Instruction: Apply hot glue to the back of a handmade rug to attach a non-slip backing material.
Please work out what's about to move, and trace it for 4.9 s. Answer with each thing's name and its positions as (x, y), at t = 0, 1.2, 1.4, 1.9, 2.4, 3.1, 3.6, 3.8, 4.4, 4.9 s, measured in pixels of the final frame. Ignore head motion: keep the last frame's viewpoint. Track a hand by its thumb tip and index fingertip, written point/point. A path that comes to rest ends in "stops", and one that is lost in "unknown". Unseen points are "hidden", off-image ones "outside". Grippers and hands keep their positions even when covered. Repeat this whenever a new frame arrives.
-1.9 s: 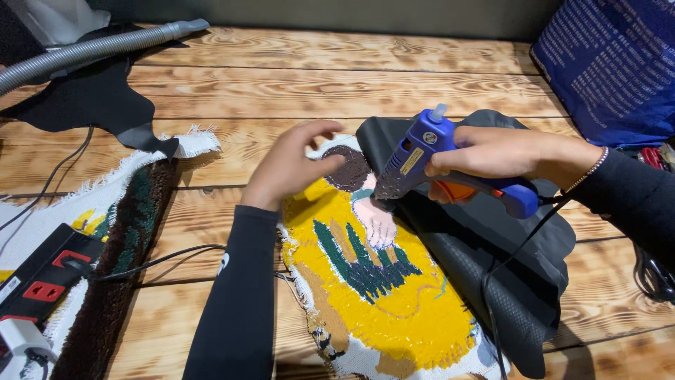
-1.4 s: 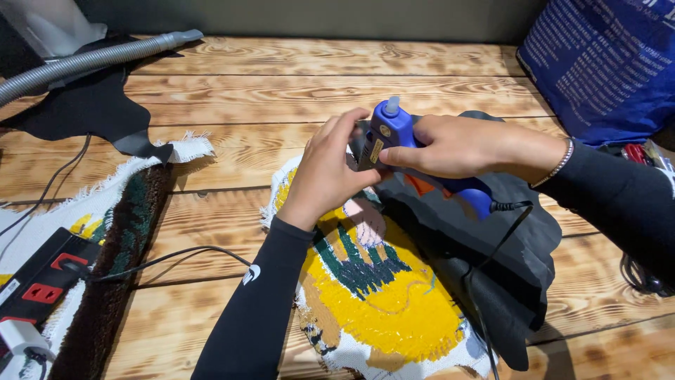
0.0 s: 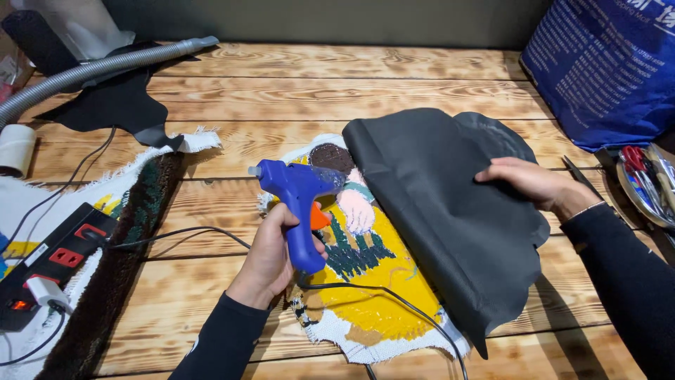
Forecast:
blue hot glue gun: (298, 188) (271, 195) (270, 192) (292, 188) (291, 175) (273, 164) (282, 172) (277, 182) (281, 194) (291, 207)
black non-slip backing sheet: (448, 211) (431, 215) (426, 209) (432, 205) (434, 208) (436, 205) (437, 208) (439, 207) stops
left hand: (294, 212)/(318, 214) (275, 213)/(290, 222) (275, 209)/(294, 218) (298, 205)/(313, 209) (301, 188)/(311, 193) (288, 180)/(294, 190) (292, 189)/(296, 198) (288, 198)/(293, 208) (292, 212)/(297, 223) (296, 226)/(303, 239)
right hand: (478, 177)/(477, 179) (403, 178)/(400, 178) (408, 173)/(396, 178) (442, 157)/(433, 155) (446, 157)/(440, 155) (445, 156)/(440, 157) (445, 155)/(439, 161) (445, 157)/(442, 166) (445, 164)/(447, 176) (445, 165)/(451, 178)

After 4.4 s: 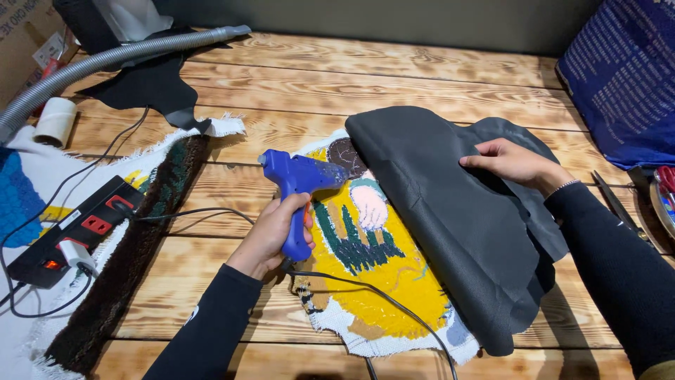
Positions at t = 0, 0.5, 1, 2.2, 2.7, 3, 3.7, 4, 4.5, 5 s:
blue hot glue gun: (297, 177) (307, 190) (301, 190) (375, 126) (401, 139) (416, 154) (426, 175) (428, 174) (419, 160) (444, 182)
black non-slip backing sheet: (459, 206) (457, 206) (463, 227) stops
left hand: (307, 195)/(311, 207) (310, 210)/(315, 222) (299, 205)/(319, 213) (323, 194)/(307, 168) stops
right hand: (463, 161)/(464, 175) (462, 163)/(467, 176) (407, 178)/(417, 165) (368, 143)/(375, 160) (393, 157)/(413, 178) (410, 175)/(432, 196) (421, 197)/(436, 216) (425, 197)/(438, 214) (415, 183)/(449, 207) (436, 206)/(479, 232)

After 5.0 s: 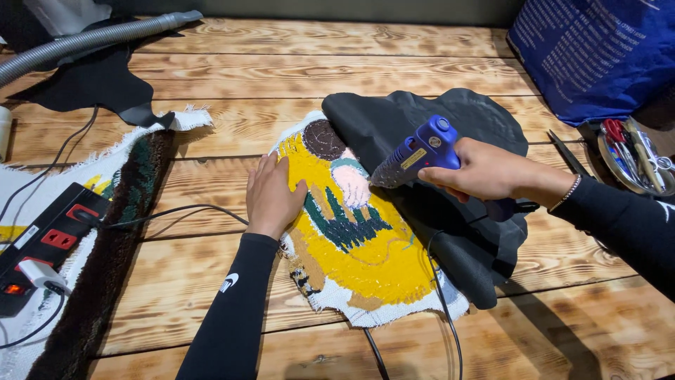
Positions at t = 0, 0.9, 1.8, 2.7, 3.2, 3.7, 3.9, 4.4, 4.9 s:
blue hot glue gun: (424, 153) (467, 191) (510, 229) (525, 233) (544, 257) (559, 269) (562, 271) (576, 285) (584, 291)
black non-slip backing sheet: (451, 203) (454, 151) (457, 155) (462, 154) stops
left hand: (303, 182)/(283, 157) (399, 167)/(408, 145) (423, 207)/(428, 195) (435, 191)/(436, 174) (461, 216)/(445, 171) (457, 228)/(446, 174) (458, 222)/(469, 187) (475, 249)/(466, 191) (474, 247)/(471, 198)
right hand: (418, 178)/(461, 198) (459, 215)/(462, 213) (506, 257)/(493, 231) (512, 257)/(510, 241) (539, 285)/(526, 253) (547, 296)/(538, 273) (549, 299)/(540, 276) (569, 313)/(557, 284) (570, 319)/(569, 308)

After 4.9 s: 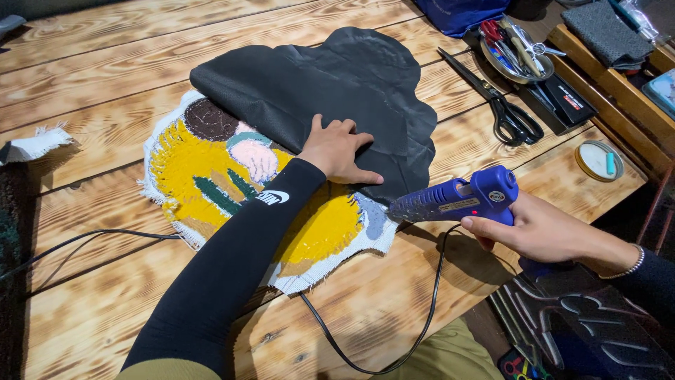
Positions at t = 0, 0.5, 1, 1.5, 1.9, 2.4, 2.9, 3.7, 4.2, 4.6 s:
blue hot glue gun: (469, 196) (472, 207) (467, 217) (457, 207) (452, 193) (433, 184) (449, 186) (452, 186) (405, 162) (406, 174)
left hand: (379, 186)/(370, 139) (383, 181)/(371, 141) (384, 178)/(371, 141) (385, 175)/(370, 140) (383, 164)/(370, 140) (376, 144)/(367, 140) (374, 142)/(367, 141) (370, 132)/(361, 140) (324, 103)/(327, 122) (329, 121)/(319, 162)
right hand: (461, 224)/(463, 215) (465, 234)/(464, 223) (462, 247)/(463, 238) (451, 236)/(450, 223) (448, 221)/(446, 207) (428, 209)/(426, 194) (444, 210)/(446, 204) (452, 213)/(443, 198) (401, 185)/(412, 188) (405, 201)/(409, 197)

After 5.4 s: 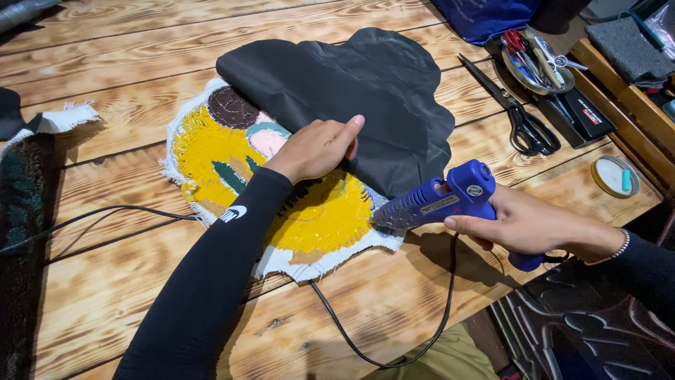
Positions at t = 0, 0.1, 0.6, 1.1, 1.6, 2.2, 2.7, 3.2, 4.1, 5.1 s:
blue hot glue gun: (449, 197) (447, 200) (444, 183) (434, 156) (340, 112) (358, 126) (389, 148) (413, 172) (441, 196) (382, 113)
black non-slip backing sheet: (354, 98) (355, 99) (352, 97) (331, 92) stops
left hand: (360, 118)/(344, 161) (356, 116)/(341, 159) (336, 110)/(326, 153) (249, 78)/(272, 126) (169, 79)/(222, 123) (174, 79)/(230, 123) (196, 82)/(243, 125) (199, 83)/(247, 126) (207, 80)/(255, 125) (329, 190)/(348, 193)
right hand: (445, 227)/(460, 226) (447, 229)/(450, 222) (440, 208)/(453, 213) (428, 178)/(426, 185) (337, 139)/(347, 156) (356, 152)/(380, 169) (388, 174)/(415, 189) (411, 199)/(439, 212) (441, 223)/(458, 224) (407, 109)/(358, 135)

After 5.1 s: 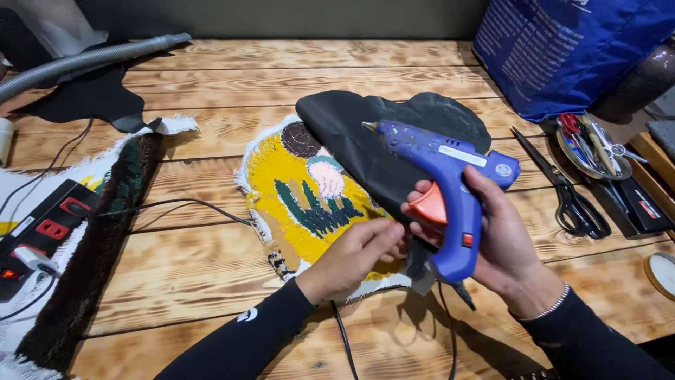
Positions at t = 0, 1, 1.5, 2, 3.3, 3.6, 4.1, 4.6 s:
blue hot glue gun: (448, 169) (357, 116) (333, 104) (333, 102) (334, 114) (331, 103) (338, 107) (303, 168)
left hand: (391, 225)/(405, 232) (329, 282)/(336, 285) (277, 177)/(272, 180) (288, 176)/(282, 178) (295, 180)/(290, 179) (294, 180)/(289, 179) (292, 181)/(286, 182) (332, 186)/(319, 183)
right hand: (472, 169)/(424, 183) (350, 127)/(345, 137) (331, 110)/(331, 130) (328, 110)/(335, 132) (332, 127)/(345, 144) (327, 115)/(338, 136) (335, 121)/(344, 136) (310, 209)/(297, 173)

